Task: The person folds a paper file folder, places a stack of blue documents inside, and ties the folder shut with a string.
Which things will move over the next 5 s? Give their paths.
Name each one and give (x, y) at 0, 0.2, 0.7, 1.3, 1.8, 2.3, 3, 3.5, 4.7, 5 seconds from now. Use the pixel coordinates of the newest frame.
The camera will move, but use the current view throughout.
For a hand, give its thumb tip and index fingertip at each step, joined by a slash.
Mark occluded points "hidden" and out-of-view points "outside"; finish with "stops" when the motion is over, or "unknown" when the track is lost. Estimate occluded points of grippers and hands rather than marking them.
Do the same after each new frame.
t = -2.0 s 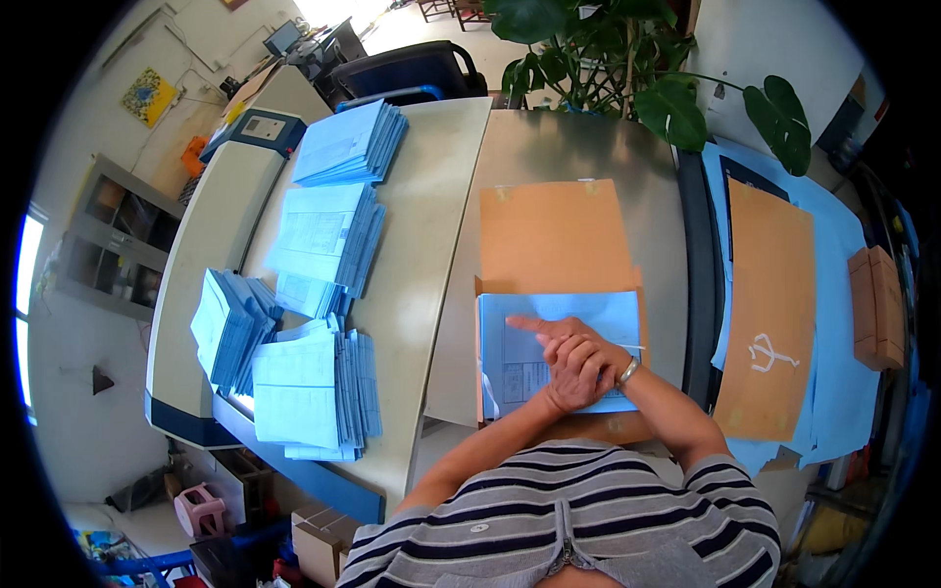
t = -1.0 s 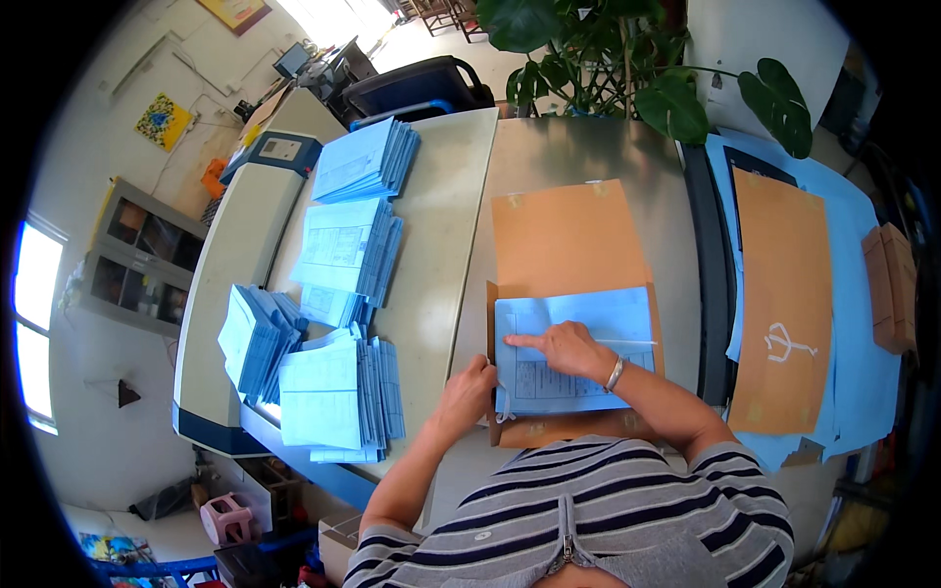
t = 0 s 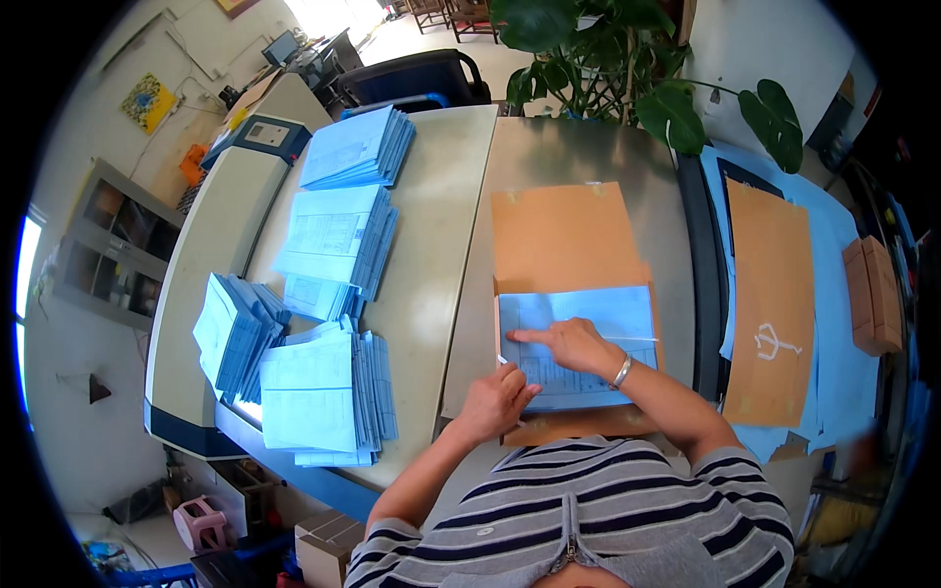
white tie string: (510, 360) (553, 346) (564, 327) (558, 307) (560, 302) (565, 340) (571, 329) (585, 329) (588, 338) (581, 341)
left hand: (537, 387)/(518, 390) (553, 358)/(536, 364) (568, 323)/(559, 330) (557, 307)/(546, 320) (570, 309)/(572, 308) (573, 326)/(573, 319) (569, 308)/(581, 317) (573, 314)/(584, 318) (574, 332)/(578, 331) (574, 327)/(578, 334)
right hand: (556, 343)/(514, 336) (553, 345)/(527, 343) (557, 327)/(536, 313) (562, 307)/(556, 302) (567, 296)/(564, 288) (544, 310)/(532, 302) (569, 351)/(583, 341) (608, 333)/(612, 333) (599, 356)/(604, 352) (576, 356)/(586, 354)

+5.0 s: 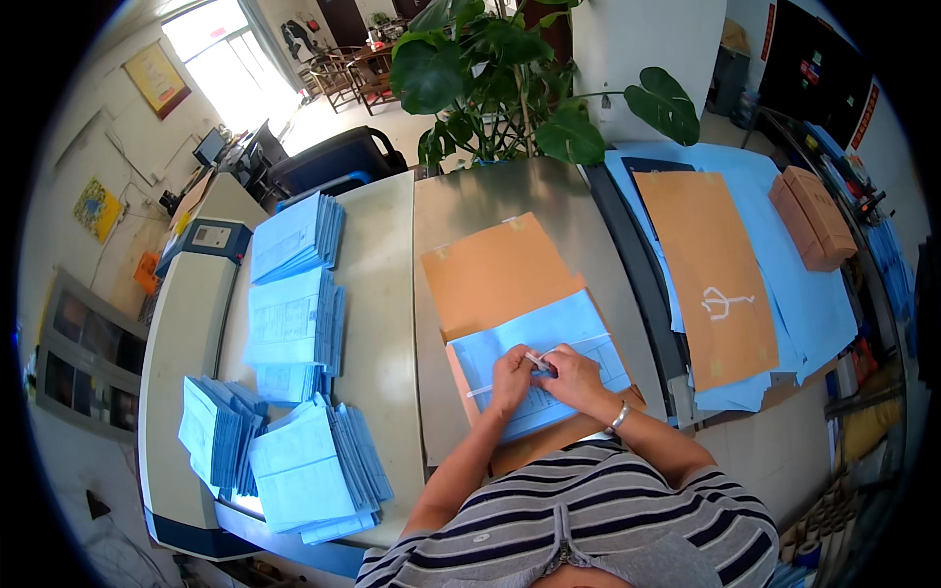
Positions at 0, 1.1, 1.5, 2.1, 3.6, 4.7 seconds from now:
left hand: (529, 353)/(535, 358) (518, 353)/(515, 357) (538, 366)/(539, 371) (538, 371)/(541, 367) (542, 371)/(535, 363) (536, 380)/(540, 371)
right hand: (537, 377)/(546, 373) (541, 356)/(552, 359) (544, 355)/(549, 361) unknown

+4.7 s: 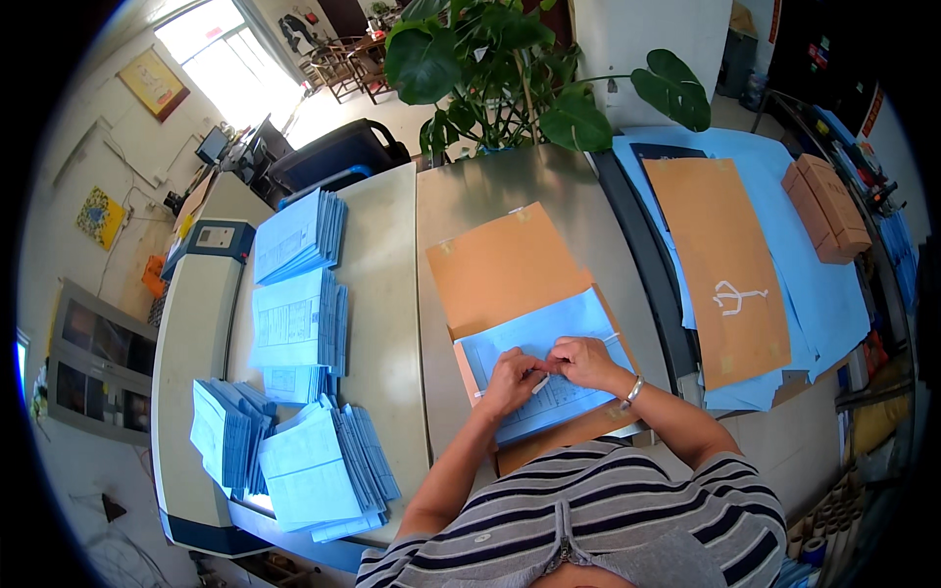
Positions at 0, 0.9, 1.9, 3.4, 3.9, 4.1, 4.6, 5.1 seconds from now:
brown paper file folder: (522, 310) (522, 310) (522, 310) (525, 310) (513, 288) stops
stack of blue documents: (541, 366) (541, 366) (541, 366) (545, 366) (522, 342) (525, 340) stops
white tie string: (543, 378) (544, 365) (541, 367) (526, 336) stops
left hand: (544, 377)/(547, 368) (543, 365)/(536, 357) (540, 368)/(525, 359) (472, 380)/(440, 358) (461, 326)/(441, 309) (465, 326)/(444, 306) (494, 364)/(448, 326) (487, 420)/(458, 398)
right hand: (551, 368)/(555, 367) (550, 364)/(556, 362) (547, 370)/(555, 368) (608, 337)/(614, 302) (580, 316)/(589, 276) (582, 314)/(592, 276) (591, 317)/(604, 285) (562, 405)/(563, 369)

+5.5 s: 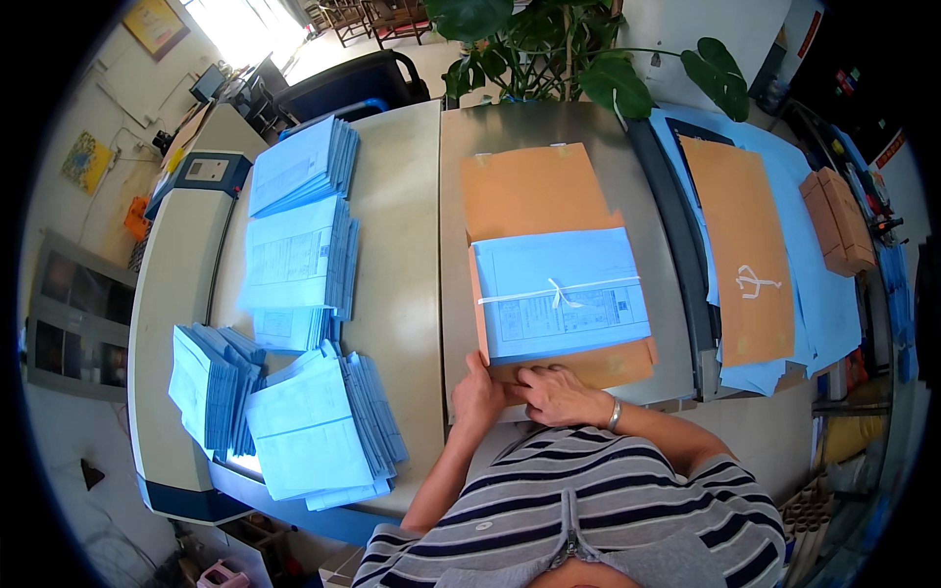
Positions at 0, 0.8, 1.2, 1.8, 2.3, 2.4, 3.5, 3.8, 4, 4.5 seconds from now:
left hand: (489, 381)/(475, 352) (483, 363)/(464, 329) (496, 361)/(481, 327) (570, 367)/(538, 302) (570, 370)/(543, 302) (572, 370)/(549, 304) (491, 358)/(494, 328) (493, 359)/(507, 328) (505, 363)/(505, 326) (507, 368)/(505, 332)
right hand: (533, 405)/(511, 390) (531, 412)/(508, 404) (542, 415)/(525, 400) (624, 354)/(642, 344) (618, 358)/(627, 353) (618, 360)/(625, 355) (626, 344)/(619, 320) (629, 378)/(623, 319) (627, 380)/(623, 318) (628, 339)/(625, 319)

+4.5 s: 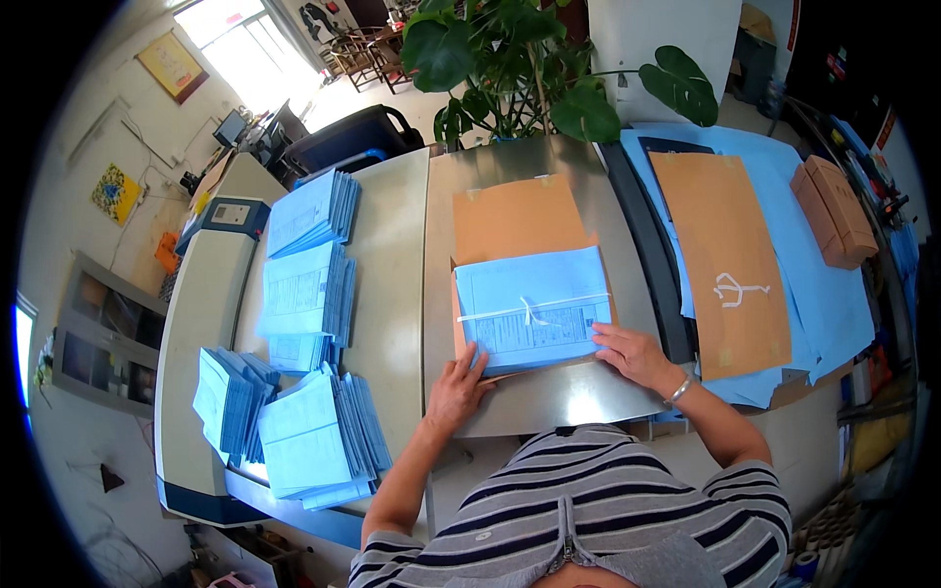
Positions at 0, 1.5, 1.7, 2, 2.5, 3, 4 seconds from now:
brown paper file folder: (526, 260) (521, 293) stops
stack of blue documents: (532, 309) (529, 343) stops
left hand: (488, 389)/(483, 355) (515, 409)/(511, 406) (550, 402)/(544, 402) (552, 398)/(543, 401) (506, 411)/(493, 406) (487, 413)/(468, 415) (530, 421)/(536, 385)
right hand: (601, 358)/(597, 338) (598, 386)/(608, 387) (598, 386)/(607, 386) (597, 386)/(608, 388) (595, 387)/(607, 387) (598, 387)/(603, 371) (606, 401)/(620, 359)

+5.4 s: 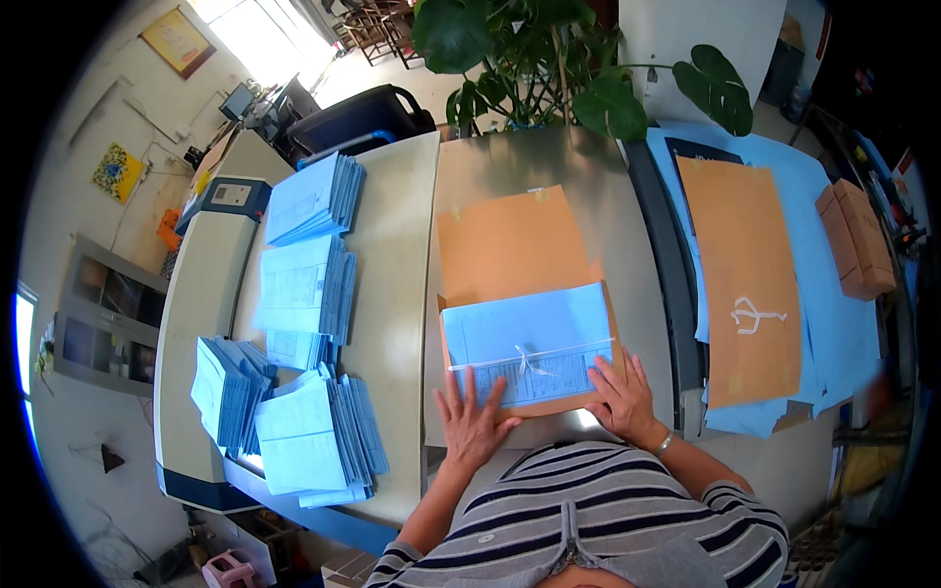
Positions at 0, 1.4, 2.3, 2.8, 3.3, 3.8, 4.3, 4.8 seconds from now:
brown paper file folder: (523, 297) (531, 329) (529, 328) (532, 325) (527, 328) (526, 326) (528, 326) (534, 330)
stack of blue documents: (528, 350) (539, 390) (539, 390) (545, 388) (543, 390) (544, 388) (545, 385) (548, 392)
left hand: (520, 421)/(501, 379) (525, 460)/(494, 415) (507, 378)/(490, 361) (481, 376)/(485, 349) (458, 360)/(435, 352) (467, 359)/(452, 334) (468, 358)/(468, 339) (466, 348)/(473, 348)
right hand: (586, 407)/(594, 373) (590, 367)/(608, 322) (587, 378)/(601, 327) (608, 342)/(619, 308) (605, 342)/(608, 298) (598, 333)/(605, 292) (595, 331)/(589, 307) (595, 314)/(594, 320)

